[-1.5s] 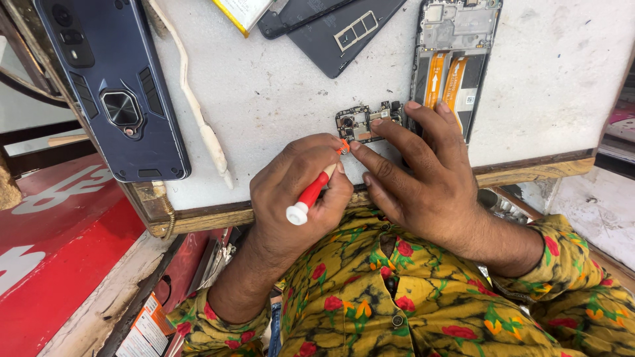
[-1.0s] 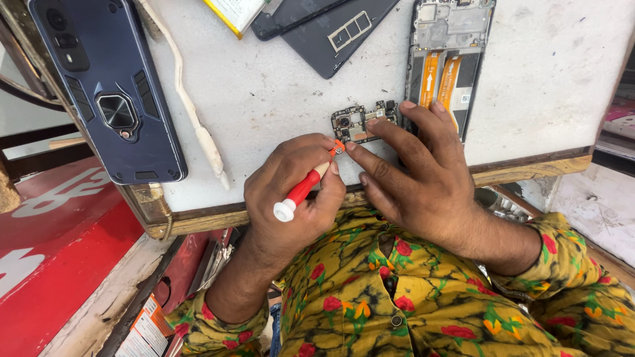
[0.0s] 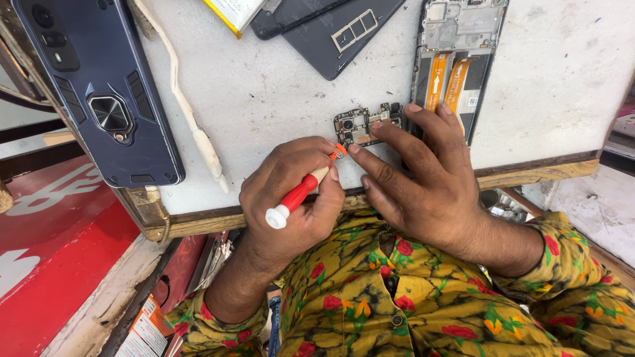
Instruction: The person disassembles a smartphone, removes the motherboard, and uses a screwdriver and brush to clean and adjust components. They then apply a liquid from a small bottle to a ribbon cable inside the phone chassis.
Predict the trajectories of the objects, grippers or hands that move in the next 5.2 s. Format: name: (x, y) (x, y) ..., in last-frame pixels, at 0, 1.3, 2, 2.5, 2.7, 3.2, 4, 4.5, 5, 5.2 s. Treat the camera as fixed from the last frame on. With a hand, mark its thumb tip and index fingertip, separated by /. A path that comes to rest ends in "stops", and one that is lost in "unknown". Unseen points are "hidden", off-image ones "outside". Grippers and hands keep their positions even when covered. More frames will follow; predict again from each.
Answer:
red and white screwdriver: (309, 183) (310, 178) (311, 177) (264, 190) (261, 187) (234, 199) (213, 90) stops
left hand: (331, 168)/(323, 154) (331, 159)/(321, 150) (331, 160)/(321, 149) (306, 168)/(289, 158) (310, 164)/(294, 153) (292, 168)/(273, 156) (282, 136)/(274, 117) (233, 93)/(224, 99) unknown

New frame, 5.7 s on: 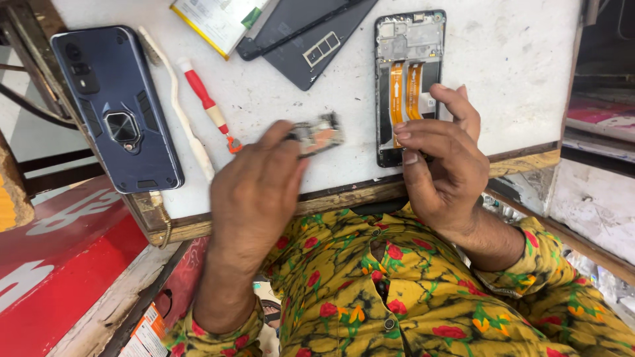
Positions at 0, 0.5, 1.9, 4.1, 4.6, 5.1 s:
phone motherboard: (314, 136) (299, 144) (278, 121) stops
open phone chassis: (410, 87) (410, 87) (403, 83) (397, 92) stops
left hand: (304, 162)/(296, 144) (292, 167)/(276, 143) (218, 133)/(190, 116) unknown
right hand: (411, 147)/(404, 141) (467, 100)/(497, 50) (411, 121)/(424, 39) (377, 80)/(380, 68) (383, 85)/(381, 60) (379, 91)/(379, 74)

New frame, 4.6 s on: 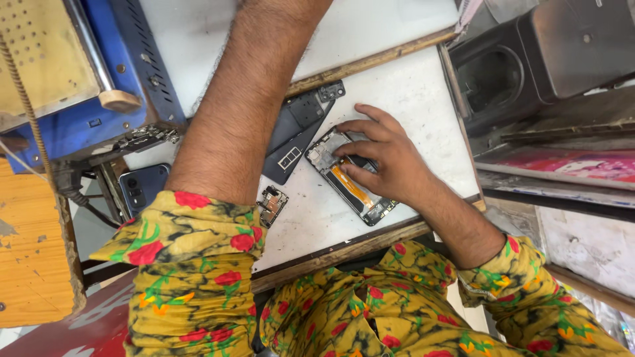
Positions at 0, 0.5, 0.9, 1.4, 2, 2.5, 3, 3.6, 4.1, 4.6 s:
white toothbrush: hidden hidden (293, 194) (305, 190) (320, 182) (332, 185) (324, 189) (339, 185) (338, 190) (340, 184)
right hand: (346, 170)/(339, 154) (344, 175)/(340, 164) (343, 176)/(342, 163) (343, 178)/(341, 163) (351, 173)/(352, 157) (356, 177)/(347, 149) (354, 178)/(347, 157) (354, 186)/(342, 167) (359, 184)/(345, 171) (356, 184)/(347, 171)

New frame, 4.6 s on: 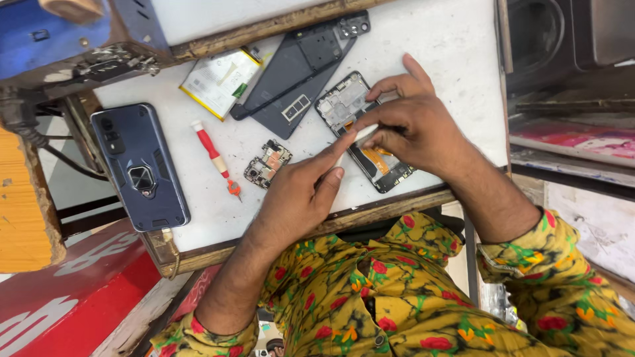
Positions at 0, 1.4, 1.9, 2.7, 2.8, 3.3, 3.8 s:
white toothbrush: (352, 143) (315, 147) (331, 142) (330, 145) (328, 148) (333, 143) (329, 150)
left hand: (338, 175)/(348, 134) (321, 165)/(312, 124) (329, 167)/(330, 124) (327, 173)/(331, 129) stops
right hand: (367, 145)/(358, 129) (361, 141)/(356, 112) (354, 132)/(359, 117) (353, 130)/(351, 112) stops

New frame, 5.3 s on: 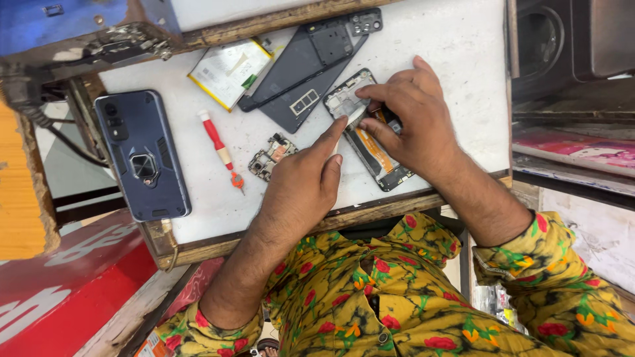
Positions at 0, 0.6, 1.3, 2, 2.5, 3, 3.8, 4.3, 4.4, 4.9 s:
white toothbrush: (344, 129) (344, 137) (336, 132) (357, 141) (358, 140) (362, 139) (353, 146) (171, 137) (180, 135) (201, 139)
left hand: (335, 158)/(338, 114) (338, 166)/(343, 123) (331, 158)/(327, 118) (344, 169)/(346, 130) (345, 170)/(348, 131) (344, 170)/(347, 133) (352, 168)/(354, 131) (188, 167)/(163, 132) (192, 169)/(170, 133) (297, 188)/(297, 167)
right hand: (361, 126)/(360, 95) (362, 128)/(363, 98) (368, 127)/(371, 113) (369, 129)/(377, 119) (369, 132)/(378, 123) (366, 133)/(377, 120) (374, 126)/(383, 119) (375, 119)/(382, 108) (378, 117)/(382, 102) (437, 75)/(422, 94)

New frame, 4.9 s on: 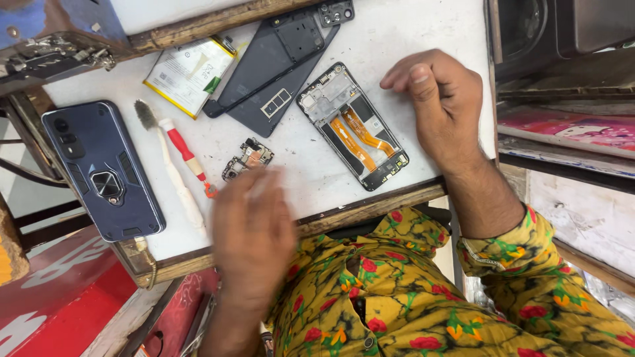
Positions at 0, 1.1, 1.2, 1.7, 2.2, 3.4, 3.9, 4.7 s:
small glue tube with green nozzle: hidden hidden hidden hidden outside (288, 194) (276, 187) (333, 165)
left hand: (277, 191)/(274, 170) (254, 175)/(243, 156) (216, 173)/(198, 157) (204, 158)/(183, 137) (206, 156)/(193, 140) (306, 201)/(292, 172) (273, 189)/(282, 179) (326, 172)/(330, 150)
right hand: (414, 65)/(400, 85) (374, 87)/(369, 81) (374, 86)/(371, 79) (403, 53)/(398, 56) outside (367, 169)/(361, 144) (380, 138)/(378, 130) (399, 217)/(399, 216)

